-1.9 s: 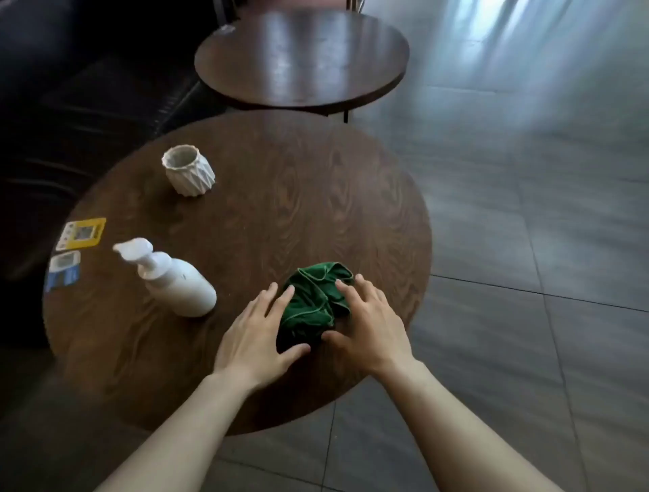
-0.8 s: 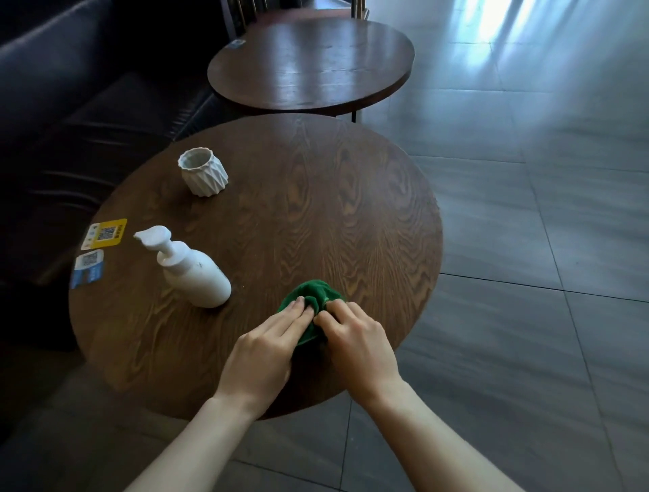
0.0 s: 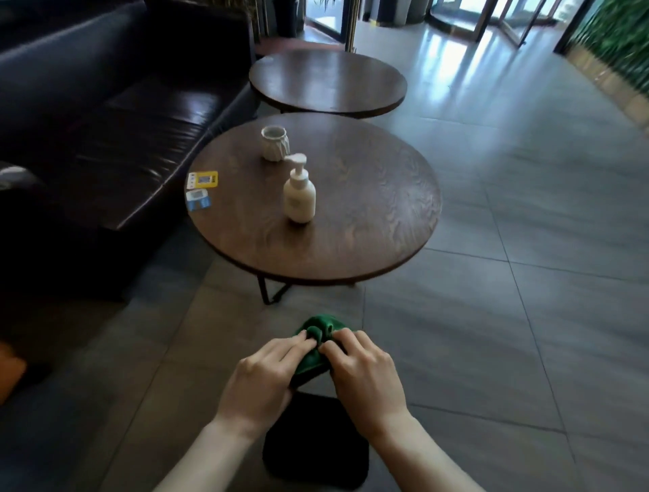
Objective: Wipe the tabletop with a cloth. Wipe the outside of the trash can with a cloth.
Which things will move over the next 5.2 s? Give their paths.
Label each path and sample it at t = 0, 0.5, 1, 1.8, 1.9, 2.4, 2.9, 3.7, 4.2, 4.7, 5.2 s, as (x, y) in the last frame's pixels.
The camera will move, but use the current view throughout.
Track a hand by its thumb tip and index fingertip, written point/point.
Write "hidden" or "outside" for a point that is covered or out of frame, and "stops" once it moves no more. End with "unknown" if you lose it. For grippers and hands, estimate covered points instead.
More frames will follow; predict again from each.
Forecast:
green cloth: (317, 343) (323, 459) outside (350, 467) (352, 468) (365, 459) (326, 415) (319, 404) (319, 406) (325, 395) (337, 377)
black trash can: (315, 442) (315, 442) (315, 442) (315, 442) (315, 442) (321, 427) (319, 415) (316, 406) stops
left hand: (281, 404)/(313, 358) outside/(320, 460) outside/(329, 468) outside/(312, 478) (288, 491)/(312, 478) (310, 435)/(326, 420) (306, 396)/(327, 383) (300, 404)/(315, 378) (300, 407)/(315, 378) stops
right hand: (336, 374)/(327, 360) (346, 488)/(338, 477) outside (369, 471)/(361, 465) (371, 472)/(363, 467) (379, 460)/(377, 456) (326, 425)/(323, 421) (320, 428)/(308, 417) (320, 426)/(309, 414) (324, 411)/(316, 400) (340, 394)/(331, 382)

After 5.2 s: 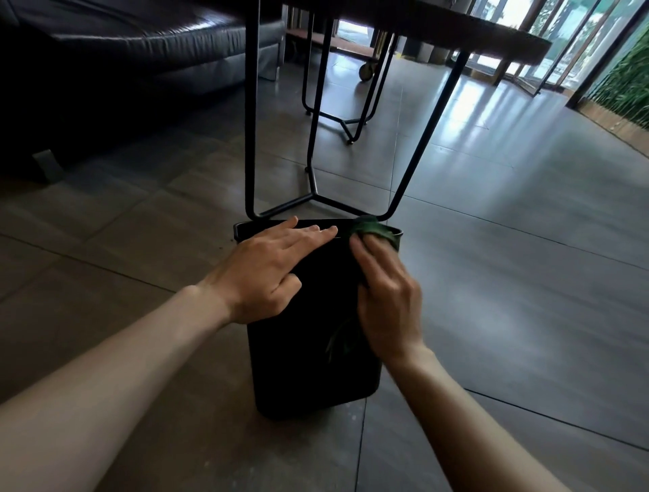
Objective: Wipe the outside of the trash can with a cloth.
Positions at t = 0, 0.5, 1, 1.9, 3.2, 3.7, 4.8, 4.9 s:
green cloth: (371, 233) (364, 241) (335, 288) (365, 306) (325, 305) (275, 301) (290, 308) (310, 289)
black trash can: (314, 323) (317, 322) (312, 320) (319, 324) (299, 347) (295, 356) (343, 412) (336, 403)
left hand: (289, 274)/(333, 226) (292, 277)/(334, 228) (288, 273)/(329, 222) (291, 283)/(334, 231) (274, 258)/(296, 223) (274, 335)/(282, 238) (311, 374)/(308, 287) (310, 368)/(314, 282)
right hand: (370, 273)/(358, 241) (358, 276)/(348, 251) (335, 339)/(310, 302) (372, 320)/(359, 283) (330, 321)/(307, 274) (291, 299)/(269, 266) (304, 318)/(269, 256) (325, 300)/(294, 240)

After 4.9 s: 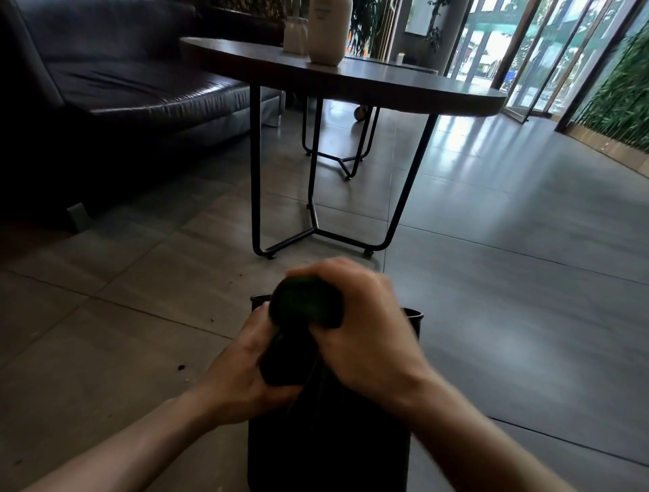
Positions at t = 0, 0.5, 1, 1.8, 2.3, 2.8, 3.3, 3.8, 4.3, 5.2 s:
green cloth: (302, 312) (396, 312) (355, 324) (307, 369) (314, 332) (335, 317) (315, 441) (320, 482) (324, 463) (325, 357)
black trash can: (330, 411) (327, 407) (317, 409) (296, 404) (301, 410) (305, 421) (309, 409) (309, 417) (310, 418) (301, 417)
left hand: (307, 381)/(308, 308) (321, 361)/(315, 292) (320, 354)/(320, 289) (285, 334)/(295, 278) (284, 335)/(297, 281) (288, 338)/(300, 285) (292, 335)/(304, 283) (293, 337)/(305, 286) (297, 338)/(308, 286) (287, 339)/(304, 286)
right hand: (315, 321)/(289, 275) (388, 319)/(387, 275) (346, 332)/(347, 290) (312, 450)/(288, 402) (322, 408)/(295, 350) (348, 365)/(325, 331) (325, 478)/(290, 463) outside outside (323, 415)/(299, 390)

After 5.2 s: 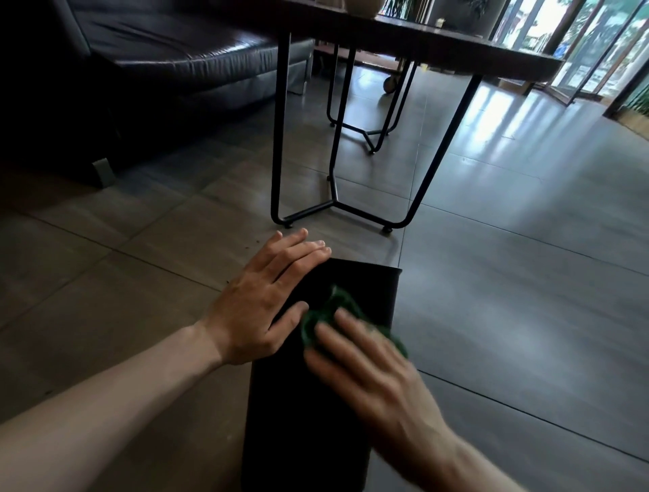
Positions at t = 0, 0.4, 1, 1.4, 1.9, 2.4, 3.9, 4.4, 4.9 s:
green cloth: (341, 321) (354, 292) (455, 320) (403, 320) (409, 360) (405, 363) (388, 392) (376, 442) (394, 402)
black trash can: (312, 375) (317, 384) (308, 376) (302, 375) (302, 379) (360, 413) (350, 412) (355, 410) (352, 414)
left hand: (303, 300)/(323, 248) (303, 305)/(322, 252) (285, 297)/(305, 248) (285, 305)/(305, 261) (310, 298)/(304, 252) (353, 339)/(364, 271) (319, 344)/(334, 290) (325, 348)/(340, 298) (318, 352)/(338, 302)
right hand: (335, 376)/(312, 350) (353, 340)/(335, 309) (465, 324)/(452, 278) (410, 311)/(376, 275) (395, 342)/(371, 327) (364, 320)/(352, 297) (395, 433)/(376, 404) (343, 482)/(326, 465) (412, 445)/(380, 420)

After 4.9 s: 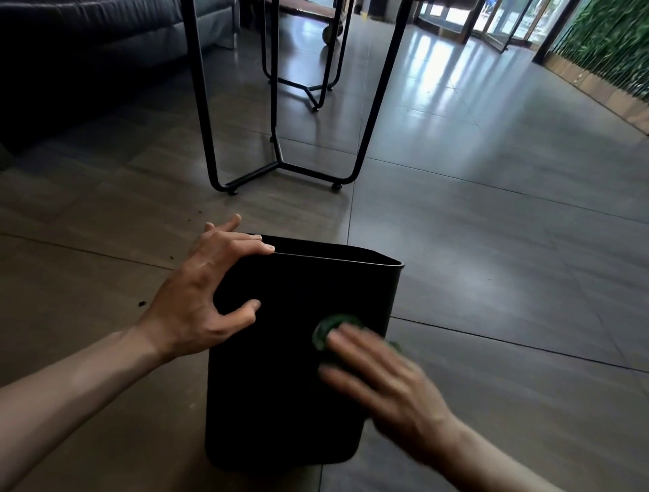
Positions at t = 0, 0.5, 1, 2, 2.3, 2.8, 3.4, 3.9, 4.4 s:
green cloth: (340, 337) (330, 413) (299, 342) (306, 300) (344, 324) (338, 340) (421, 342) (418, 297) (418, 315)
black trash can: (296, 353) (295, 351) (297, 356) (302, 358) (302, 358) (304, 358) (306, 360) (289, 353) (281, 349)
left hand: (257, 301)/(271, 249) (251, 304)/(265, 253) (257, 305)/(268, 253) (254, 311)/(266, 260) (255, 313)/(264, 259) (257, 313)/(265, 260) (259, 317)/(271, 265) (213, 328)/(222, 272) (196, 321)/(207, 264)
right hand: (358, 371)/(328, 355) (322, 453)/(297, 446) (299, 388)/(273, 372) (307, 332)/(293, 305) (363, 353)/(340, 329) (357, 367)/(329, 351) (436, 342)/(433, 303) (433, 292)/(395, 250) (392, 302)/(382, 292)

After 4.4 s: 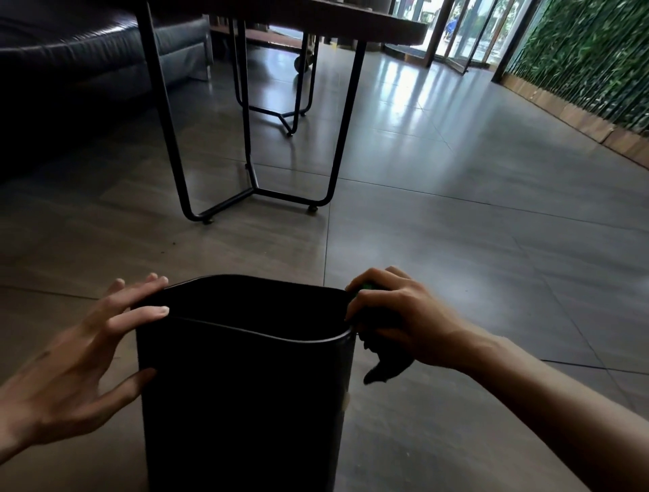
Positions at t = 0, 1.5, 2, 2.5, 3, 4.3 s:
green cloth: (383, 340) (242, 301) (215, 311) (197, 292) (228, 295) (232, 405)
black trash can: (246, 387) (181, 388) (179, 402) (183, 404) (197, 397) (209, 393)
left hand: (158, 365)/(168, 304) (158, 292)/(174, 253) (143, 296)/(191, 247) (150, 294)/(196, 251) (156, 298)/(201, 253) (171, 305)/(215, 259)
right hand: (358, 329)/(347, 320) (225, 362)/(195, 331) (187, 373)/(158, 320) (204, 318)/(193, 277) (255, 319)/(234, 282) (203, 478)/(160, 459)

